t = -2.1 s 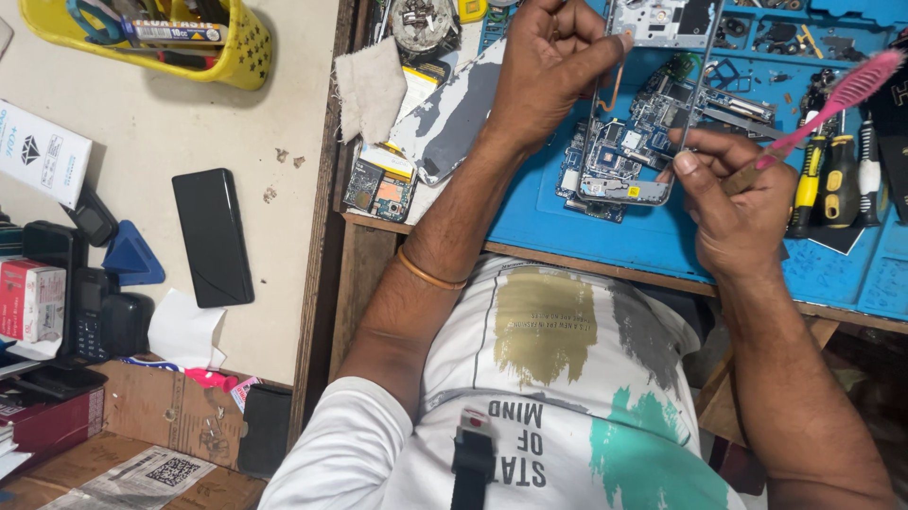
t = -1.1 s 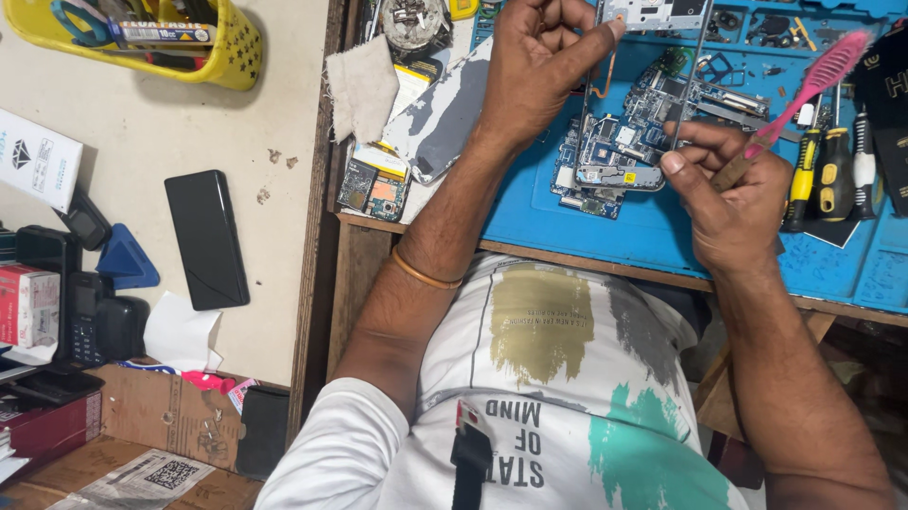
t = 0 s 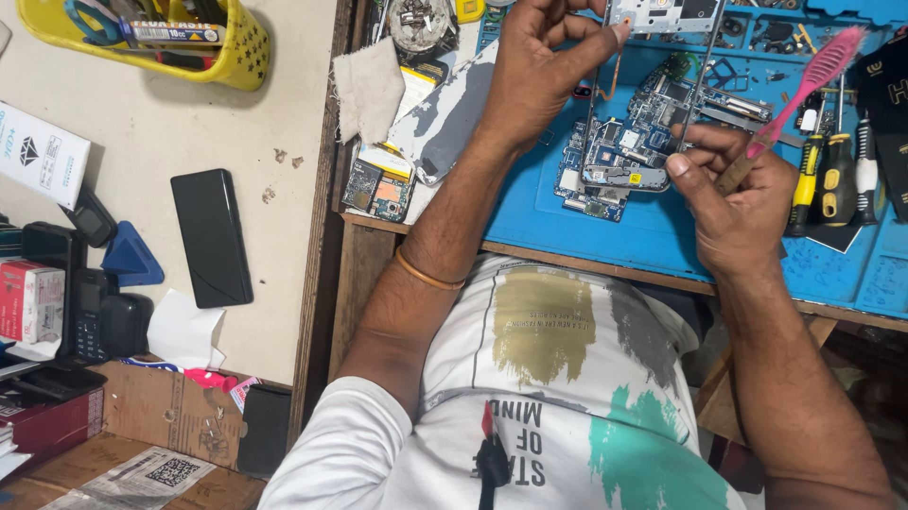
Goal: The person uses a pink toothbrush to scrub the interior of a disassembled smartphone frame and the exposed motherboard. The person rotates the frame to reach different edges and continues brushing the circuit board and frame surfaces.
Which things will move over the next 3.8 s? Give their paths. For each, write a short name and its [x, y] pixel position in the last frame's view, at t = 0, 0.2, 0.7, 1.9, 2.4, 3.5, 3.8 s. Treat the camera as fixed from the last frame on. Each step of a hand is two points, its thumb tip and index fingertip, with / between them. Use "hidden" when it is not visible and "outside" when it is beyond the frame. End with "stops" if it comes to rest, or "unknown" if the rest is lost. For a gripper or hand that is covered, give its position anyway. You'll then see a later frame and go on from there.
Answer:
pink toothbrush: [785, 118] [786, 117] [789, 114] [734, 148] [700, 127] [756, 116] [746, 124]
smartphone inner frame: [647, 79] [648, 79] [648, 78] [624, 93] [607, 100] [618, 98] [617, 93]
left hand: [617, 37]/[606, 10] [620, 38]/[607, 20] [625, 36]/[604, 29] [601, 6]/[594, 12] outside [559, 57]/outside [551, 139]/[565, 100]
right hand: [674, 161]/[685, 136] [675, 160]/[685, 136] [675, 159]/[686, 134] [659, 174]/[671, 150] [653, 167]/[659, 154] [653, 179]/[652, 157] [642, 181]/[645, 157]

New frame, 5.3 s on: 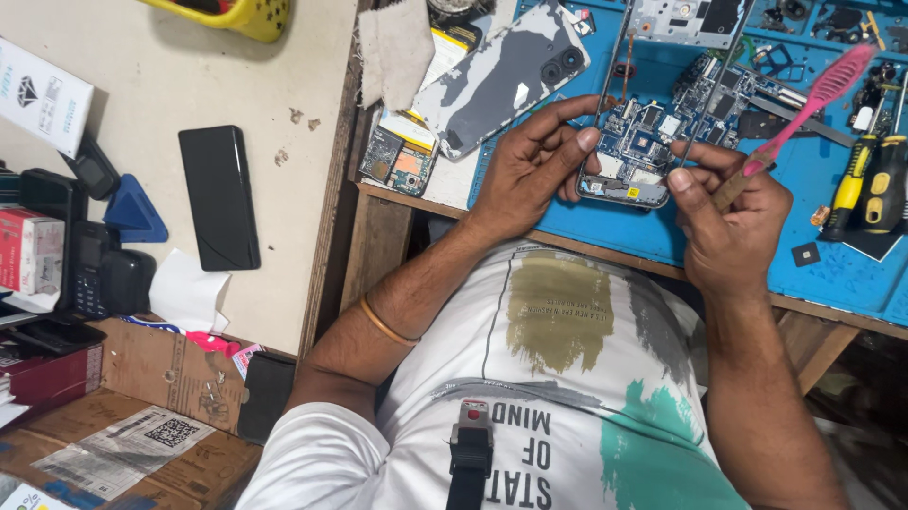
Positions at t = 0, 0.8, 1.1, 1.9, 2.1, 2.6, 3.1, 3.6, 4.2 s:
pink toothbrush: [789, 130] [791, 129] [791, 130] [825, 125] [823, 117] [804, 126] [782, 132] [778, 139] [778, 146]
smartphone inner frame: [660, 88] [657, 87] [655, 89] [682, 79] [676, 68] [679, 63] [672, 70] stops
left hand: [587, 141]/[602, 101] [585, 136]/[599, 111] [587, 142]/[600, 111] [594, 184]/[611, 96] [599, 174]/[605, 93] [600, 169]/[607, 103] [597, 164]/[613, 113] [597, 161]/[613, 114] [592, 156]/[604, 105]
right hand: [677, 174]/[684, 152] [675, 175]/[683, 153] [675, 173]/[683, 155] [703, 163]/[707, 145] [698, 163]/[700, 145] [690, 167]/[696, 145] [701, 160]/[693, 163] [713, 159]/[695, 179] [702, 164]/[700, 150]

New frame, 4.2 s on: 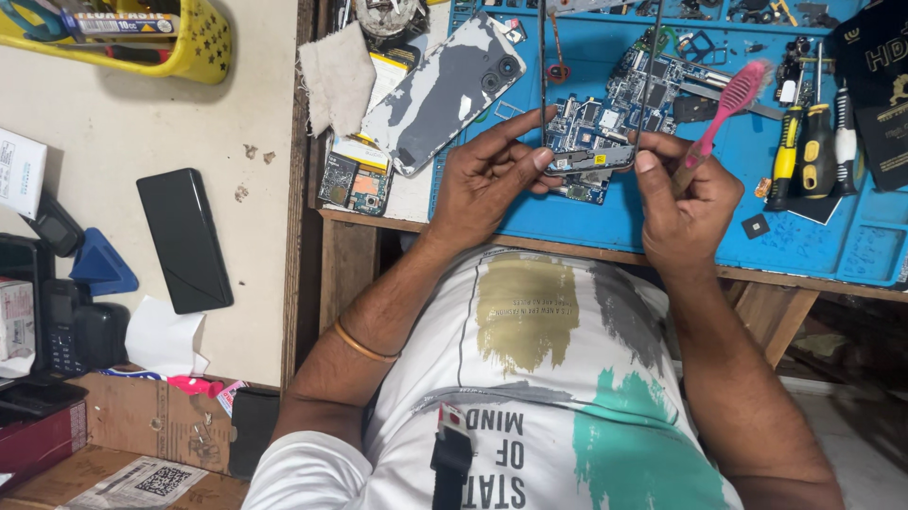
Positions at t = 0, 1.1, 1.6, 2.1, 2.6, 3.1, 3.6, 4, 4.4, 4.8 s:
pink toothbrush: [712, 132] [729, 122] [706, 132] [688, 136] [686, 135] [703, 136] [703, 131] [670, 144] [686, 139] [730, 108]
smartphone inner frame: [600, 74] [603, 75] [603, 76] [610, 80] [610, 81] [603, 77] [603, 78] [609, 80] [602, 72] [583, 47]
right hand: [645, 156]/[643, 143] [661, 149]/[645, 147] [640, 153]/[643, 141] [644, 156]/[642, 144] [639, 154]/[639, 145] [650, 153]/[643, 146] [639, 151]/[645, 144] [646, 160]/[642, 146] [650, 158]/[642, 140] [664, 142]/[653, 134]

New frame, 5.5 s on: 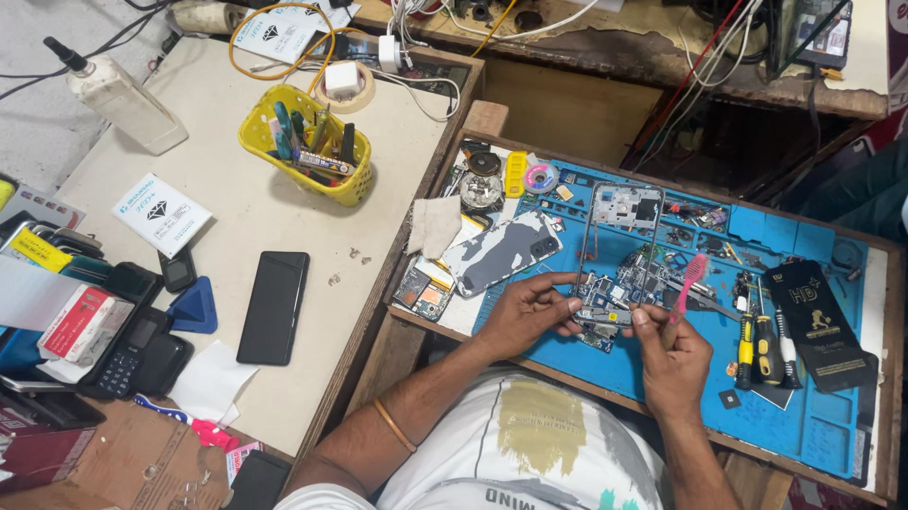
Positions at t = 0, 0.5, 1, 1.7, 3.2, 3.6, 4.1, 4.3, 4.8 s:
pink toothbrush: [681, 300] [659, 298] [643, 307] [677, 319] [682, 301] [652, 292] [653, 284] [647, 285] [653, 291]
smartphone inner frame: [619, 255] [615, 249] [616, 250] [602, 231] [584, 258] [571, 254] [576, 249] [573, 253] [565, 246]
left hand: [572, 306]/[584, 279] [569, 303]/[581, 276] [569, 301]/[581, 274] [565, 287]/[573, 262] [563, 294]/[570, 250] [555, 255]/[604, 257] [560, 246]/[606, 250] [557, 248]/[603, 252] [547, 243]/[594, 246]
right hand: [638, 316]/[636, 310] [633, 313]/[634, 306] [640, 317]/[646, 317] [643, 318]/[643, 324] [620, 322]/[620, 316] [609, 313]/[607, 307] [608, 307]/[612, 309] [607, 309]/[612, 313] [612, 304]/[614, 297]

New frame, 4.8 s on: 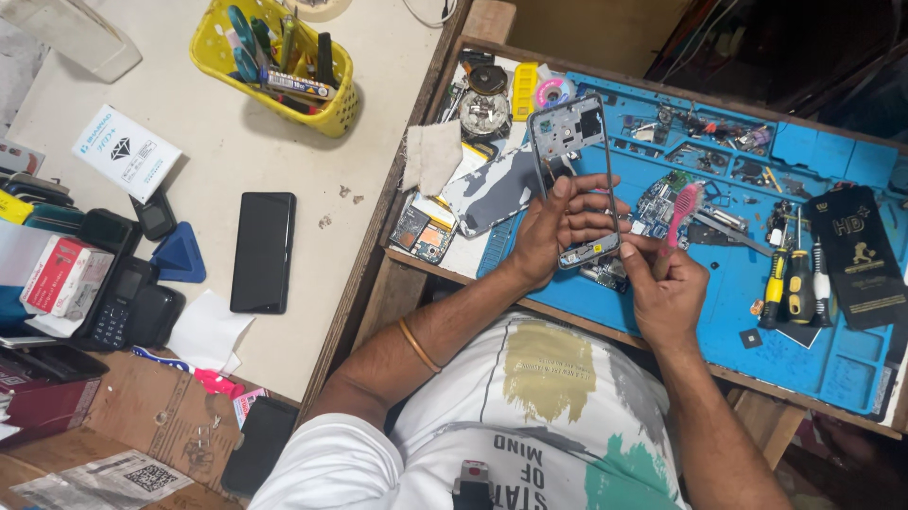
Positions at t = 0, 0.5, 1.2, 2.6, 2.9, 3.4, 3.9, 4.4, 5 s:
pink toothbrush: [672, 232] [655, 235] [659, 229] [602, 249] [595, 251] [694, 233] [704, 237] [679, 231] [682, 224]
smartphone inner frame: [577, 183] [587, 187] [583, 183] [599, 190] [595, 190] [581, 183] [571, 173] [585, 183] [600, 188]
left hand: [558, 180]/[609, 182] [573, 196]/[616, 187] [562, 187]/[609, 186] [576, 198]/[616, 196] [573, 191]/[615, 194] [546, 174]/[613, 186] [525, 165]/[612, 179] [539, 179]/[626, 193] [552, 185]/[641, 205]
right hand: [626, 248]/[628, 239] [624, 247]/[626, 243] [619, 250]/[622, 242] [609, 258]/[625, 250] [606, 260]/[624, 250] [655, 243]/[654, 243] [647, 246]/[651, 239] [624, 255]/[626, 248] [625, 254]/[626, 241]

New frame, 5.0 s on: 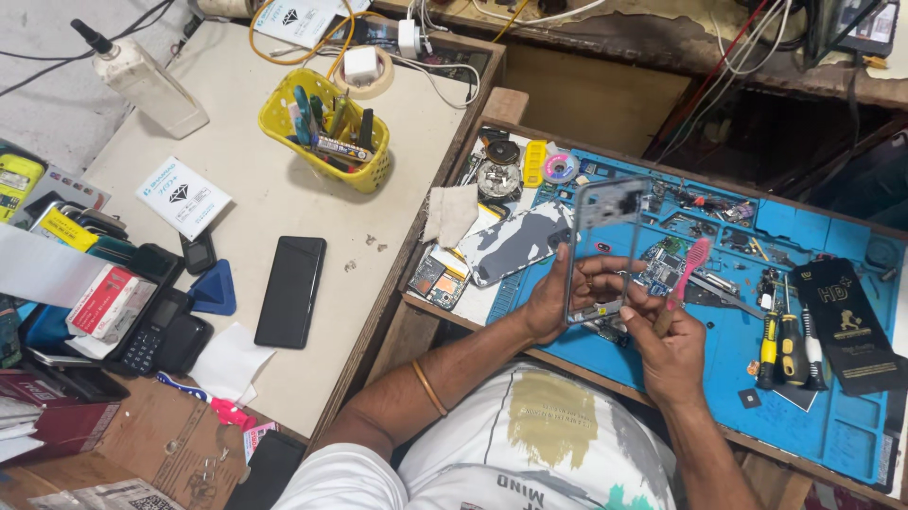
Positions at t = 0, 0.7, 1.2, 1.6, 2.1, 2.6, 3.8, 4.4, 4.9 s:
pink toothbrush: [680, 286] [698, 281] [687, 285] [693, 285] [698, 288] [694, 287] stops
left hand: [557, 245]/[640, 267] [570, 251]/[638, 268] [573, 263]/[640, 268] [582, 270]/[638, 269] [579, 261]/[641, 269] [560, 250]/[639, 265] stops

